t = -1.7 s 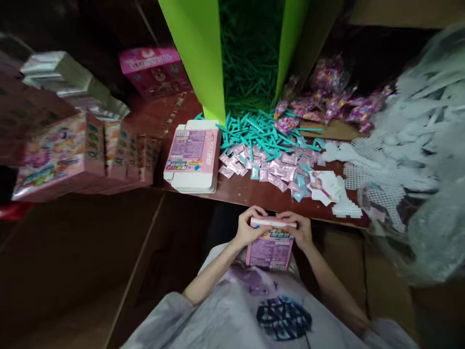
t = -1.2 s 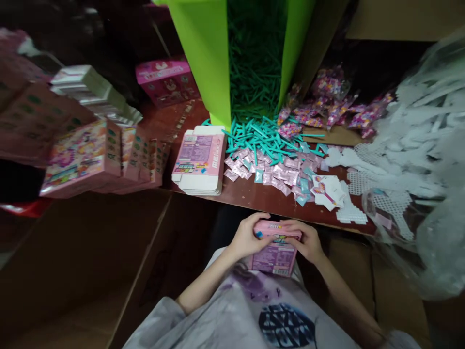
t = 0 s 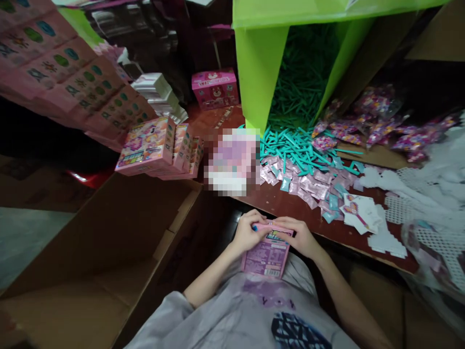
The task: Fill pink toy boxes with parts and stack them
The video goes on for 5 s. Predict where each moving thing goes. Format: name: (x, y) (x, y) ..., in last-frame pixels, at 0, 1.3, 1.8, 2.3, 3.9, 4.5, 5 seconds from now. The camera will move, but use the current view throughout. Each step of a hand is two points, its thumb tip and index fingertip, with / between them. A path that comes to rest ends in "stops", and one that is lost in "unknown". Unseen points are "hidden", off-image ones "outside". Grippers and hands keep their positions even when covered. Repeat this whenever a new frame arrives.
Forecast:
pink toy box: (267, 252) (145, 143) stops
pink toy box: (234, 160) (234, 160) (234, 160) (253, 167) (276, 186) (298, 190) (299, 195)
left hand: (272, 229)/(267, 228) (184, 183)/(181, 181) (246, 192)/(246, 182) (224, 173)/(241, 170) (285, 202)/(246, 161) (316, 221)/(292, 196) (313, 226)/(309, 208)
right hand: (278, 233)/(271, 225) (249, 163)/(253, 164) (248, 165)/(252, 161) (259, 178)/(265, 168) (327, 210)/(306, 175) (303, 203)/(297, 173) (310, 210)/(299, 187)

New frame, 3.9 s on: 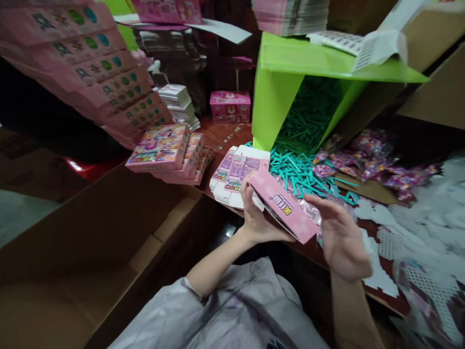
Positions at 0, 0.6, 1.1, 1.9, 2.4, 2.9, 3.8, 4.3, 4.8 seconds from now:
pink toy box: (282, 206) (303, 213) (303, 217) (302, 222) (308, 223) (236, 178) (165, 136) stops
pink toy box: (237, 174) (237, 174) (237, 174) (237, 174) (237, 174) (237, 174) (248, 178) (277, 228) (283, 268)
left hand: (290, 223)/(257, 177) (318, 246)/(303, 218) (314, 250)/(315, 232) (318, 256)/(332, 248) (328, 256)/(351, 252) (245, 196)/(194, 154) (170, 185)/(161, 174) (265, 206)/(263, 204) (280, 228)/(281, 225)
right hand: (334, 236)/(314, 200) (309, 226)/(306, 196) (315, 233)/(307, 210) (317, 244)/(318, 221) (328, 254)/(325, 215) (266, 210)/(256, 177) (257, 187)/(262, 183) (286, 236)/(283, 227) (311, 235)/(308, 235)

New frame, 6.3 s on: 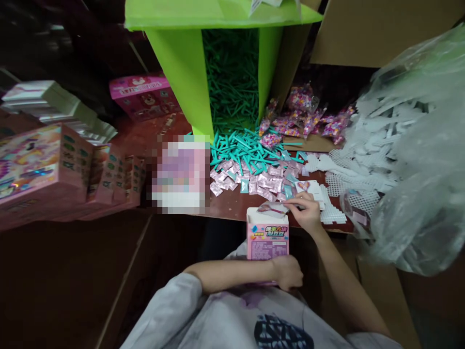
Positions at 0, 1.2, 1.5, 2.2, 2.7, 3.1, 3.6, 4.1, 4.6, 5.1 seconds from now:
white plastic pegboard: hidden (334, 139) (272, 141) (357, 162) (301, 183) (297, 189) (289, 206) (276, 213) (276, 216) hidden
bag of colorful beads: hidden hidden hidden (309, 168) (271, 203) (259, 197) (272, 201) (259, 205) hidden hidden
teal plastic tweezers: hidden (246, 165) (239, 165) (277, 207) hidden hidden hidden hidden hidden hidden
right hand: (285, 202)/(284, 202) (336, 150)/(341, 144) (276, 149)/(281, 140) (329, 164)/(338, 171) (287, 188)/(294, 193) (297, 191)/(307, 182) (298, 203)/(300, 200) (287, 211)/(288, 209) (287, 210)/(288, 209) (276, 222)/(279, 225)

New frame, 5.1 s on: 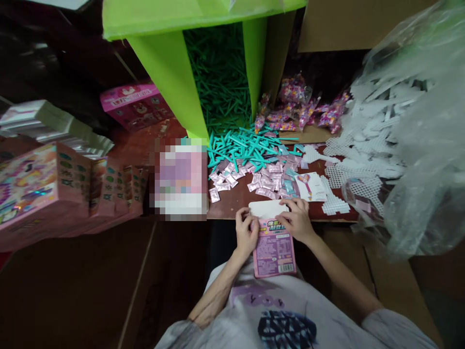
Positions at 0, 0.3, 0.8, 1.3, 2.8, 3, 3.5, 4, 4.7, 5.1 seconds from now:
pink toy box: (272, 242) (269, 247) (254, 263) (251, 273) outside stops
pink toy box: (181, 177) (181, 177) (181, 177) (181, 177) (188, 184) (197, 178) (238, 213) (255, 240) (263, 246) (268, 247)
left hand: (255, 221)/(257, 221) (248, 215)/(248, 205) (236, 228)/(237, 232) (240, 243)/(238, 246) (190, 199)/(188, 192) (177, 185)/(179, 186) (222, 217)/(214, 202) (232, 217)/(228, 204) (250, 219)/(250, 218) (248, 220)/(248, 225)
right hand: (278, 218)/(281, 221) (298, 217)/(295, 208) (266, 229)/(262, 226) (264, 233)/(259, 238) (211, 183)/(211, 182) (214, 177)/(214, 176) (250, 207)/(254, 181) (265, 206)/(267, 212) (272, 215)/(274, 218) (307, 193)/(310, 193)

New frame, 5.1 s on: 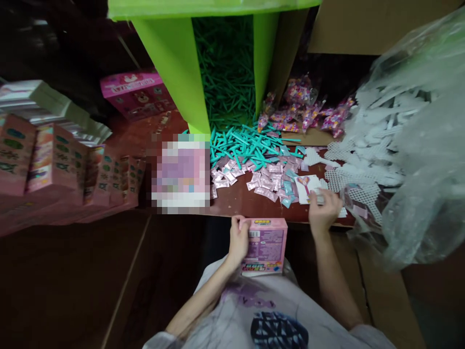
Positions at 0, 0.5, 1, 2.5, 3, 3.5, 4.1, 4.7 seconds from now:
pink toy box: (264, 246) (256, 231) (268, 246) stops
folded instruction leaflet: (307, 188) (310, 187) (285, 206) hidden hidden hidden hidden hidden
white plastic pegboard: hidden hidden hidden (319, 119) (298, 119) (292, 146) (282, 193) (277, 211)
bag of colorful beads: hidden hidden hidden hidden hidden hidden (234, 189) (258, 203)
teal plastic tweezers: hidden hidden hidden (226, 157) (259, 198) hidden hidden hidden
left hand: (245, 218)/(246, 223) (296, 281)/(290, 279) (290, 238)/(289, 236) (232, 158)/(236, 156) (264, 195)/(265, 193) (269, 218)/(266, 222) (226, 189)/(218, 184) (253, 194)/(259, 190)
right hand: (307, 194)/(310, 195) (323, 190)/(324, 193) (283, 212)/(281, 212) (323, 133)/(326, 130) (304, 126)/(311, 122) unknown

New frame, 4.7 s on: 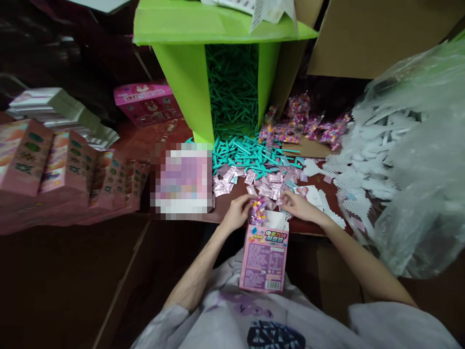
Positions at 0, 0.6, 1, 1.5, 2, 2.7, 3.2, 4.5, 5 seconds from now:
pink toy box: (264, 255) (259, 259) (255, 267) (256, 273) outside outside stops
pink toy box: (183, 180) (183, 180) (183, 180) (183, 180) (183, 180) (194, 184) (253, 233) (248, 257) (246, 228)
left hand: (254, 202)/(259, 198) (240, 226)/(242, 215) (246, 237)/(249, 235) (250, 251)/(246, 245) outside (162, 192)/(164, 187) (226, 217)/(233, 219) (231, 228)/(235, 230) (300, 270)/(296, 257)
right hand: (280, 207)/(280, 202) (279, 238)/(263, 233) (269, 241)/(264, 238) (270, 247)/(267, 248) (220, 187)/(224, 183) (214, 187)/(215, 182) (264, 218)/(272, 196) (264, 218)/(261, 226) (313, 202)/(325, 202)

